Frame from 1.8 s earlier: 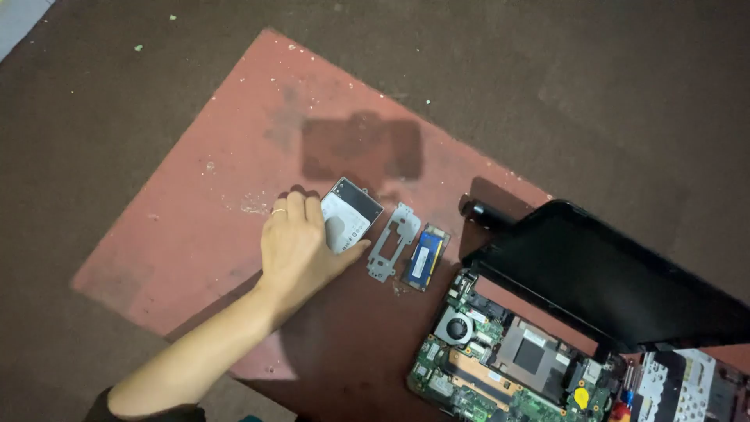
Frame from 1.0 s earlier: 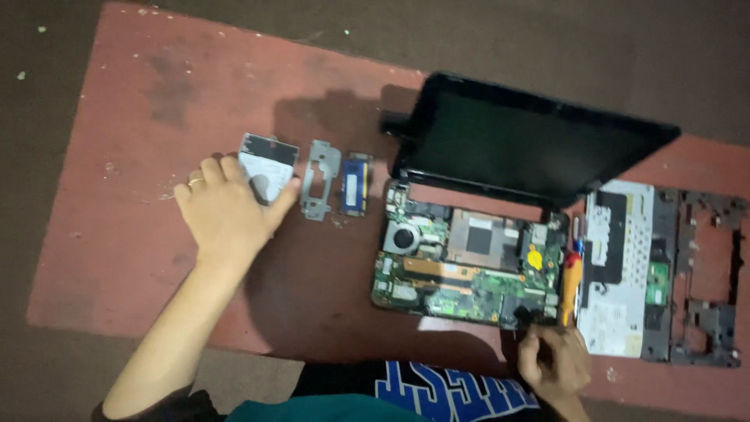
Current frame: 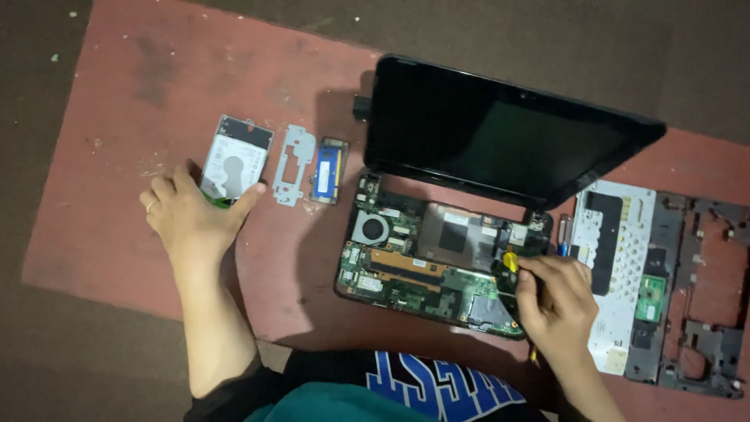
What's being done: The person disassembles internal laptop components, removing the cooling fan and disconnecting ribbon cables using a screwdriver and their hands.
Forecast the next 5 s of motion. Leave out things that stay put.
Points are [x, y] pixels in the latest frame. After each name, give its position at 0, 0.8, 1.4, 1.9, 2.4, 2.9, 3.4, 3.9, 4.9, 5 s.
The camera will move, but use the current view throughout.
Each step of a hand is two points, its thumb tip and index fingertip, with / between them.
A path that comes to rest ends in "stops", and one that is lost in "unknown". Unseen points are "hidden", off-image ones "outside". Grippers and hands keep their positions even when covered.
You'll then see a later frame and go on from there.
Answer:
hard drive with white and green label: [234, 162] [249, 151] stops
yellow coin cell battery: [511, 261] [503, 260] [515, 260] [528, 258] [533, 258] [532, 255] [564, 256] [585, 264] [465, 208] [400, 188]
left hand: [263, 188]/[186, 168] [281, 181]/[198, 161] [492, 270]/[490, 251] [495, 268]/[497, 250] [498, 264]/[497, 258] [500, 269]/[494, 262] [496, 271]/[486, 264] [517, 265]/[517, 254] [429, 218]/[439, 210] [375, 201]/[371, 202]
right hand: [525, 271]/[520, 264] [526, 268]/[522, 261] [504, 280]/[509, 253] [504, 278]/[511, 255] [513, 267]/[519, 268] [509, 268]/[514, 255] [542, 265]/[546, 257] [554, 269]/[553, 249] [514, 274]/[509, 253] [506, 279]/[501, 262]

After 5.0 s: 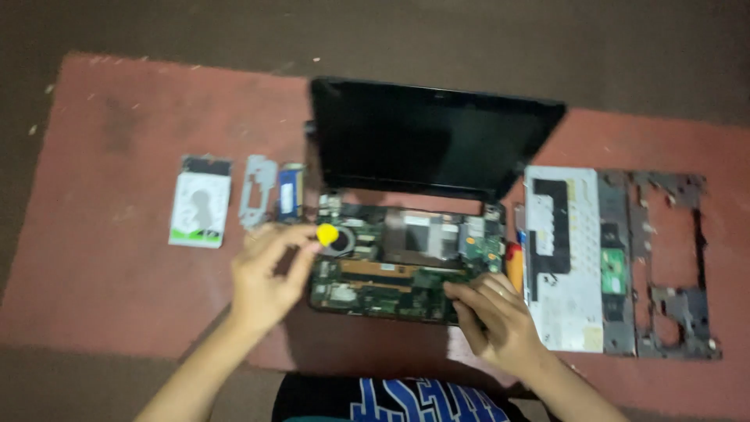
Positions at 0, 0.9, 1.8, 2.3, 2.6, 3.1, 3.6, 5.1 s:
yellow coin cell battery: [327, 233] [231, 206] [226, 196] [227, 199] [224, 198] [240, 174] stops
left hand: [316, 244]/[311, 246] [208, 214]/[199, 222] [212, 204]/[215, 201] [204, 206]/[210, 203] [201, 209]/[208, 211] [383, 247]/[377, 221] [381, 234]/[383, 214] [404, 246]/[402, 240]
right hand: [457, 302]/[448, 286] [460, 318]/[465, 311] [464, 304]/[458, 302] [467, 304]/[458, 305] [478, 306]/[470, 302] [468, 303]/[489, 286] [470, 306]/[483, 291] [494, 297]/[500, 285]

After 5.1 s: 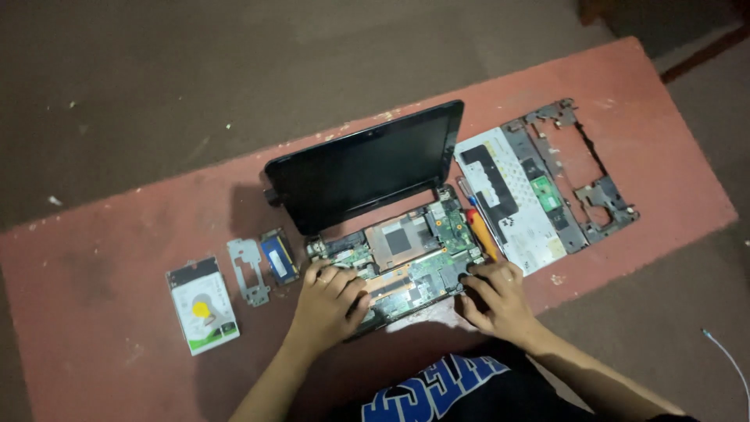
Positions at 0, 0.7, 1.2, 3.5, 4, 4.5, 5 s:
orange screwdriver with red cap: [485, 240] [485, 240] [485, 240] [485, 240] [485, 240] [456, 249] [430, 262]
left hand: [368, 294]/[364, 289] [380, 341]/[365, 346] [368, 369]/[363, 371] unknown
right hand: [463, 296]/[463, 283] [452, 297]/[456, 280] [448, 289]/[450, 273] [442, 278]/[443, 266] [474, 243]/[474, 231] [463, 267]/[454, 220] [438, 269]/[462, 236]

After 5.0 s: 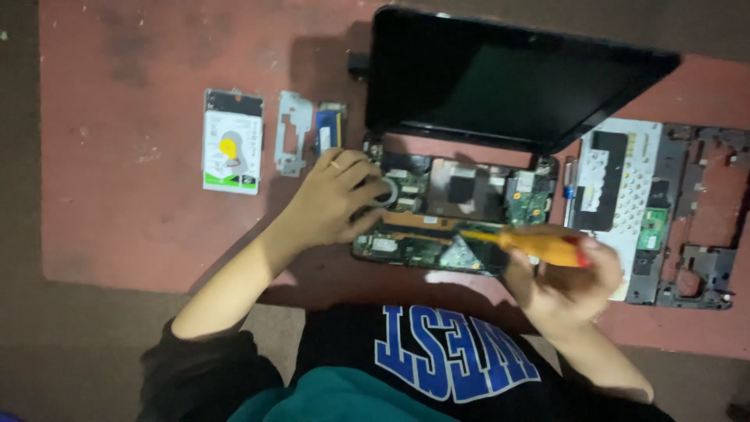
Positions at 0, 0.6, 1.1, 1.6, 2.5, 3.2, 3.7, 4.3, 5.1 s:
orange screwdriver with red cap: [530, 245] [461, 218] [443, 220] [402, 209] [398, 230] [407, 205] [404, 205] [409, 206] [419, 203]
left hand: [381, 206]/[384, 190] [409, 218]/[412, 215] [402, 225]/[416, 214] [390, 199]/[408, 158] [415, 210]/[395, 205] [406, 207]/[415, 206] [405, 210]/[416, 201] [400, 202]/[416, 194] [407, 249]/[391, 206]
right hand: [522, 253]/[591, 239] [448, 225]/[485, 216] [434, 229]/[441, 223] [404, 232]/[394, 225] [396, 236]/[382, 212] [406, 219]/[386, 198] [405, 216]/[384, 200] [406, 215]/[390, 186] [402, 217]/[414, 185]

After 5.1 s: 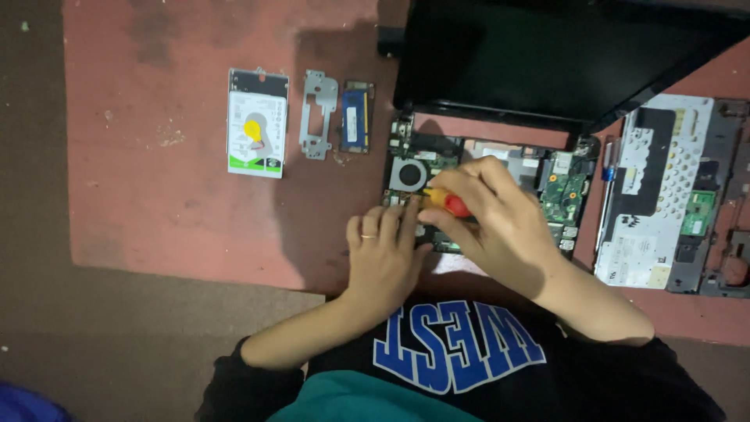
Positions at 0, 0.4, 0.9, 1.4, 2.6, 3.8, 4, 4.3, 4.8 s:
orange screwdriver with red cap: [445, 199] [453, 200] [460, 196] [461, 194] [457, 194] [448, 195] [454, 185] [459, 189] [445, 192]
left hand: [428, 245]/[412, 201] [426, 235]/[435, 211] [426, 237]/[435, 211] [423, 238]/[434, 209] stops
right hand: [428, 214]/[440, 180] [441, 217]/[447, 201] [464, 197]/[458, 193] [481, 195]/[478, 209] [472, 197]/[470, 212] [451, 210]/[451, 208] [453, 194]/[452, 150] [459, 195]/[487, 169] [436, 210]/[454, 186]

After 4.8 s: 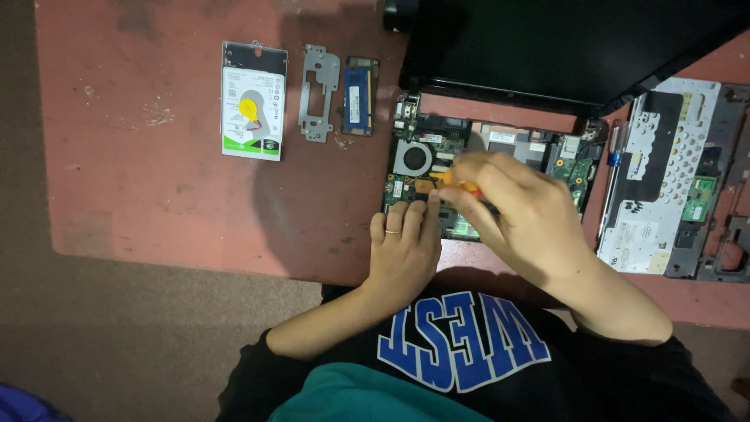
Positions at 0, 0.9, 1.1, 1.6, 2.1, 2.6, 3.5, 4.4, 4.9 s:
orange screwdriver with red cap: [455, 181] [471, 180] [457, 184] [464, 185] [460, 182] [464, 174] [476, 182] [479, 178] [494, 178]
left hand: [432, 221]/[434, 195] [436, 229]/[434, 194] [433, 226]/[436, 194] [431, 216]/[433, 195] [434, 220]/[437, 193] [436, 220]/[436, 193] [429, 200]/[422, 190] [423, 189]/[412, 163] [406, 173]/[406, 168]
right hand: [445, 199]/[463, 175] [466, 197]/[483, 171] [476, 192]/[474, 216] [478, 190]/[484, 216] [477, 177]/[481, 215] [454, 180]/[469, 153] [482, 190]/[466, 178] [490, 190]/[498, 182] [517, 197]/[540, 186]

